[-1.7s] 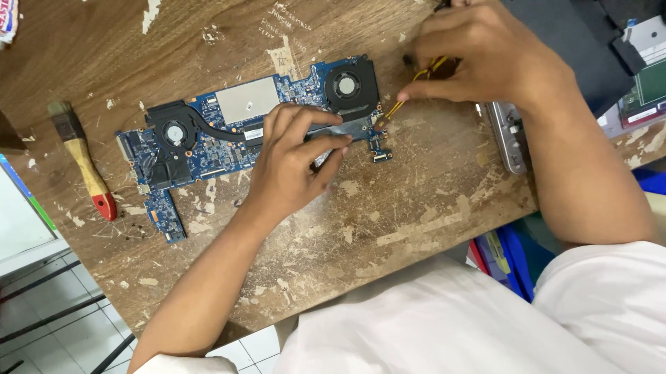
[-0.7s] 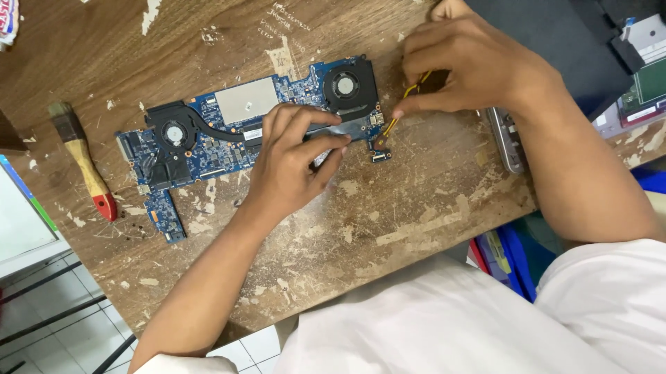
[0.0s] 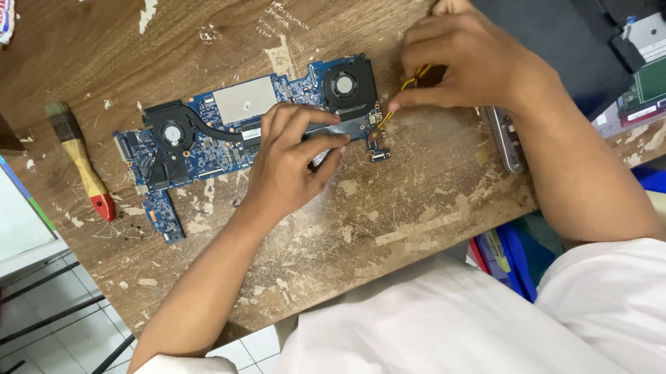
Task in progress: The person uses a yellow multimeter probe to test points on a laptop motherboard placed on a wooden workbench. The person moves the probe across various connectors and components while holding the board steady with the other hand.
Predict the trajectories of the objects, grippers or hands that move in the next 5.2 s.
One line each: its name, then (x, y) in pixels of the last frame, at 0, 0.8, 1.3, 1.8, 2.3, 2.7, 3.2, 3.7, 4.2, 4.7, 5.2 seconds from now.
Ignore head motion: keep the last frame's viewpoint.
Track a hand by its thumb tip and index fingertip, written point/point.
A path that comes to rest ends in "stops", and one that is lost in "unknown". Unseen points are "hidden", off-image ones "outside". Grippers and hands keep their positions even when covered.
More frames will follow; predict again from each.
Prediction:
thin yellow and black probe tool: (405, 87) (397, 100) (393, 105) (393, 103) (393, 104) (398, 100) (398, 102) (397, 105) (407, 99) (401, 97) (393, 104)
right hand: (391, 113)/(419, 83) (386, 123)/(408, 91) (377, 128)/(402, 98) (381, 126)/(401, 94) (384, 129)/(406, 96) (390, 128)/(409, 95) (390, 128)/(414, 97) (389, 131)/(406, 103) (396, 120)/(426, 93) (388, 123)/(412, 93) (383, 128)/(401, 95)

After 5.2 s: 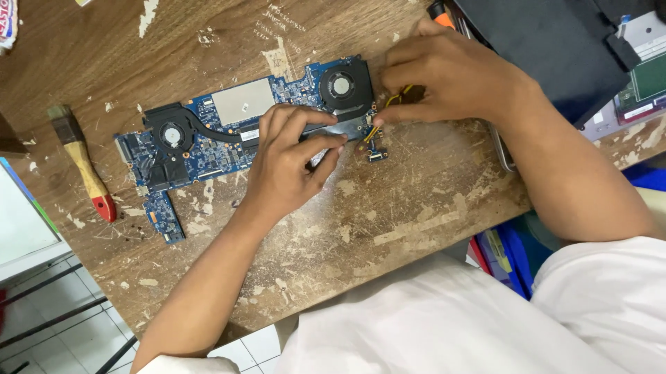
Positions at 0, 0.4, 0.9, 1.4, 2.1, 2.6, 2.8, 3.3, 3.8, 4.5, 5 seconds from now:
blue laptop motherboard with two fans: (248, 134) (247, 134) (247, 133) (247, 133) (251, 132) (261, 118) (254, 123) (230, 151) (223, 167) (233, 163) (236, 165)
thin yellow and black probe tool: (389, 104) (388, 107) (393, 102) (407, 96) (401, 96) (398, 104) (398, 103) (393, 122) (353, 166) (328, 184) (328, 189)
left hand: (344, 148)/(343, 142) (346, 151)/(343, 142) (345, 150)/(342, 141) (346, 150)/(343, 141) (345, 160)/(353, 149) (339, 163)/(356, 153) (327, 171)/(335, 172) (283, 221)/(284, 218) (300, 259)/(277, 233) (308, 248)/(287, 219) (309, 247)/(286, 221)
right hand: (380, 128)/(398, 96) (377, 131)/(396, 96) (384, 126)/(407, 94) (396, 119)/(428, 89) (391, 117)/(413, 91) (389, 121)/(403, 102) (389, 126)/(399, 101) (379, 140)/(391, 118) (349, 181)/(355, 163) (322, 193)/(333, 176) (321, 193)/(340, 178)

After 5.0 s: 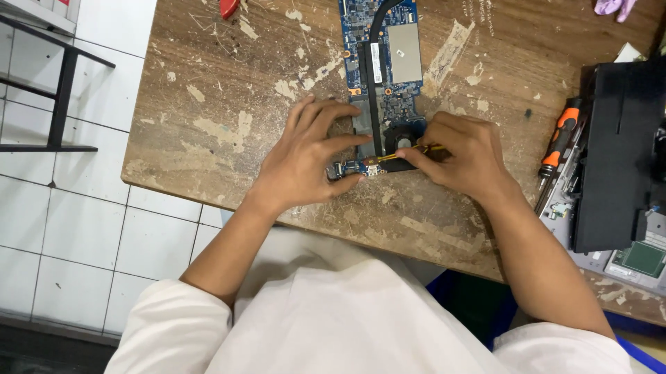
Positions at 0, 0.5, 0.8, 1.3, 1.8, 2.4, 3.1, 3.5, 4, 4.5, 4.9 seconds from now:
blue laptop motherboard with two fans: (378, 69) (378, 70) (378, 71) (378, 70) (379, 70) (380, 69) (396, 89) (400, 93) stops
thin yellow and black probe tool: (409, 151) (404, 162) (402, 162) (409, 156) (417, 163) (419, 163) (445, 131) (450, 138) (452, 141) (452, 135) (451, 144)
left hand: (361, 179)/(364, 145) (351, 175)/(366, 143) (347, 171)/(366, 143) (347, 173)/(366, 145) (347, 174)/(366, 144) (365, 172)/(362, 126) (358, 190)/(366, 140) (361, 185)/(376, 129) (375, 193)/(383, 146) (374, 193)/(383, 160) (376, 192)/(383, 161)
right hand: (402, 149)/(426, 150) (393, 163)/(417, 160) (389, 165)/(413, 161) (399, 157)/(426, 155) (406, 167)/(434, 161) (404, 170)/(433, 162) (429, 129)/(450, 129) (431, 145)/(457, 142) (433, 146)/(469, 144) (432, 137)/(468, 141) (433, 148)/(474, 149)

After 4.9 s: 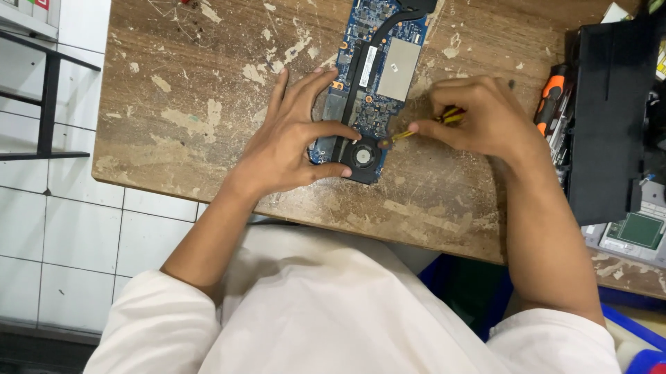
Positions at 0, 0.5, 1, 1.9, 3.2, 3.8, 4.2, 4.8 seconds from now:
blue laptop motherboard with two fans: (370, 70) (370, 69) (370, 68) (366, 106) (373, 65) (375, 63) stops
thin yellow and black probe tool: (430, 122) (434, 109) (444, 106) (439, 99) (437, 96) (442, 91) stops
left hand: (353, 175)/(359, 143) (353, 173)/(358, 142) (388, 151)/(366, 90) (269, 133)/(347, 91) (374, 120)/(393, 48) (372, 118)/(393, 50) stops
right hand: (411, 127)/(454, 125) (415, 111)/(455, 113) (423, 107)/(460, 113) (421, 93)/(455, 102) (424, 90)/(457, 100) (428, 83)/(462, 93) stops

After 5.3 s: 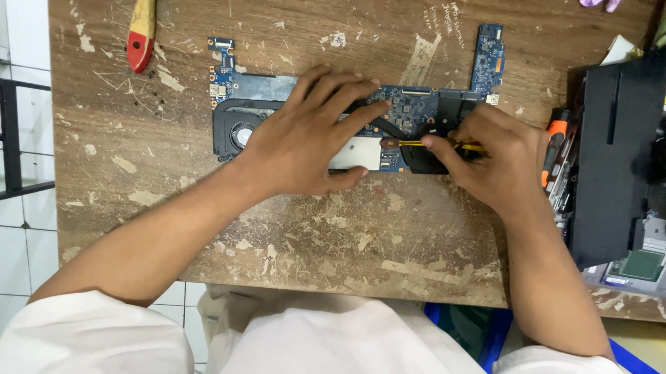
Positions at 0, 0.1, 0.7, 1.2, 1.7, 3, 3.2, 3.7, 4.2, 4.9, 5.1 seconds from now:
thin yellow and black probe tool: (439, 144) (440, 137) (439, 148) (438, 159) (432, 169) (438, 158) (448, 141) (448, 144) (443, 153) (437, 157) (437, 138)
right hand: (424, 134)/(462, 148) (427, 127)/(462, 144) (424, 139)/(458, 148) (423, 153)/(456, 161) (414, 174)/(451, 171) (423, 162)/(456, 160) (434, 137)/(468, 143) (433, 137)/(466, 145) (427, 147)/(461, 153) (421, 154)/(454, 156) (421, 134)/(457, 139)

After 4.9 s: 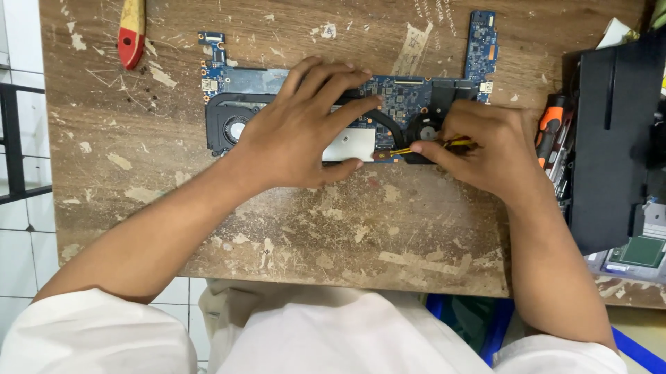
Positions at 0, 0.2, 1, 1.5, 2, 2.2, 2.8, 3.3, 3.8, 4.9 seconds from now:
blue laptop motherboard with two fans: (356, 109) (355, 109) (356, 110) (356, 109) (352, 113) (348, 113) (342, 118) (344, 119) (343, 120) (343, 139)
thin yellow and black probe tool: (432, 146) (431, 128) (426, 146) (435, 134) (426, 151) (414, 151) (386, 153) (362, 160) (426, 156) (403, 144)
left hand: (360, 165)/(377, 100) (359, 164)/(375, 101) (361, 163)/(377, 101) (361, 163)/(377, 101) (345, 126)/(374, 95) (339, 115)/(372, 94) (335, 113)/(369, 90) (333, 110)/(370, 94) (333, 110)/(370, 94) (335, 124)/(369, 104)
right hand: (415, 144)/(449, 146) (415, 124)/(451, 128) (407, 146)/(441, 148) (419, 130)/(451, 133) (408, 157)/(443, 154) (395, 154)/(431, 156) (366, 159)/(401, 158) (347, 163)/(384, 166) (408, 162)/(444, 163) (403, 149)/(400, 138)

